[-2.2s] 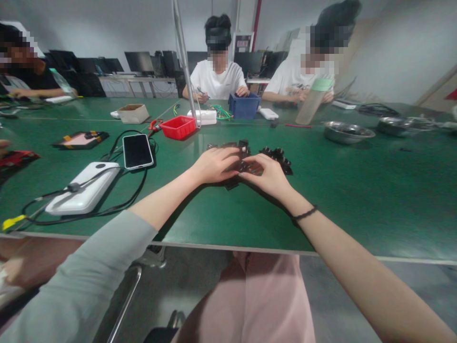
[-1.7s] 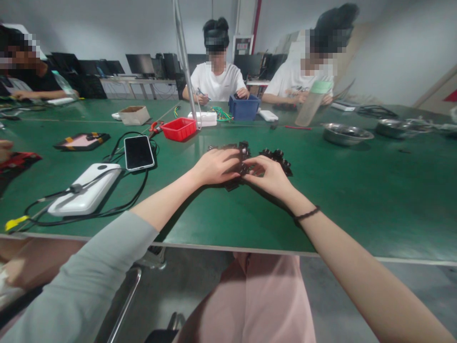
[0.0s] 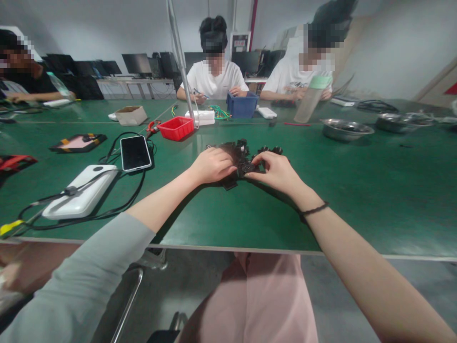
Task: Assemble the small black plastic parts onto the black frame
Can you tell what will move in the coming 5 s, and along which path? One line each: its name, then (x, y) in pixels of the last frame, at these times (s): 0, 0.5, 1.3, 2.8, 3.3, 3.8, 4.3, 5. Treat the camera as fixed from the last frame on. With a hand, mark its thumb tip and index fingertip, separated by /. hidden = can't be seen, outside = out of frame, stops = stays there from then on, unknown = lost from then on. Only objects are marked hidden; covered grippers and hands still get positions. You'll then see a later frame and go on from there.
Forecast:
small black plastic part: (248, 168) (248, 171) (248, 172) (251, 171) (251, 171) (252, 168) (255, 166) (258, 164)
right hand: (245, 175)/(252, 168) (245, 176)/(251, 171) (245, 178)/(248, 169) (247, 176)/(252, 172) (245, 178)/(249, 166) (250, 172)/(249, 168) (252, 171)/(253, 165) (255, 168)/(258, 163)

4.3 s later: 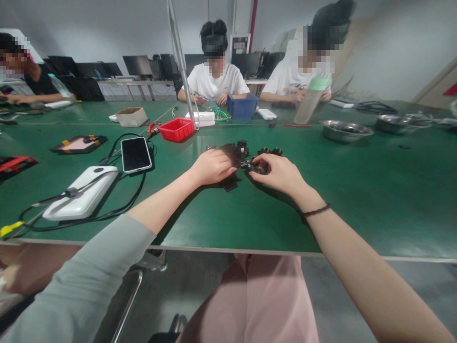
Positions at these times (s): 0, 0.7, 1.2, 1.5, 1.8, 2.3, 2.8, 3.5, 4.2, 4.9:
left hand: (235, 170)/(228, 169) (235, 169)/(228, 168) (235, 169)/(228, 169) (235, 170)/(228, 168) (235, 169)/(231, 167) (231, 164)/(233, 157) (224, 165)/(228, 166) (224, 165)/(228, 167) (223, 165)/(226, 168) (221, 161)/(225, 157)
right hand: (252, 172)/(253, 166) (255, 169)/(258, 164) (254, 168)/(258, 164) (252, 170)/(255, 162) (248, 174)/(250, 166) (247, 175)/(248, 165) (247, 176)/(245, 163) (247, 176)/(245, 163) (244, 178)/(240, 171) (241, 181)/(236, 177)

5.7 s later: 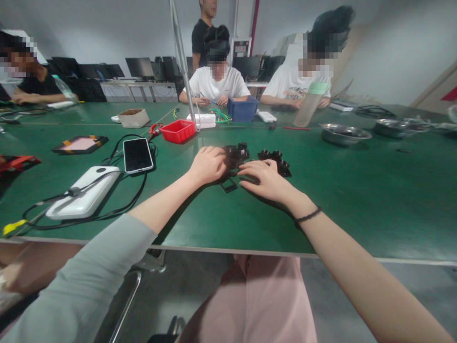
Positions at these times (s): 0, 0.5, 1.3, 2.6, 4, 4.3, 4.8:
left hand: (222, 162)/(225, 159) (222, 158)/(226, 157) (225, 156)/(227, 157) (230, 161)/(233, 163) (235, 167)/(238, 159) stops
right hand: (241, 182)/(238, 179) (241, 180)/(238, 178) (242, 179)/(239, 177) (249, 170)/(247, 161) (253, 167)/(249, 166) (250, 168)/(248, 167) (250, 170)/(248, 167)

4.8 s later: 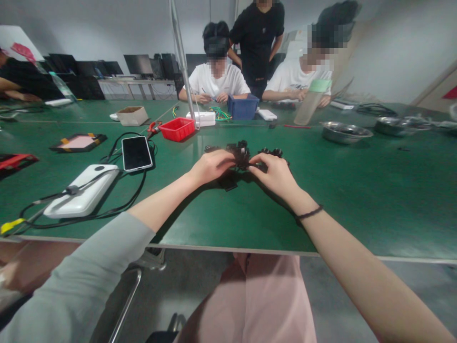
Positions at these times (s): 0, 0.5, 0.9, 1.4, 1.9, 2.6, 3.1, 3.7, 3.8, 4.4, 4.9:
right hand: (250, 168)/(248, 166) (249, 168)/(245, 157) (249, 169)/(245, 160) (247, 170)/(245, 164) (245, 172)/(242, 167) (243, 174)/(239, 169) (240, 175)/(240, 164) (241, 174)/(243, 160) (242, 173)/(244, 158) (244, 172)/(246, 165) (243, 174)/(241, 168)

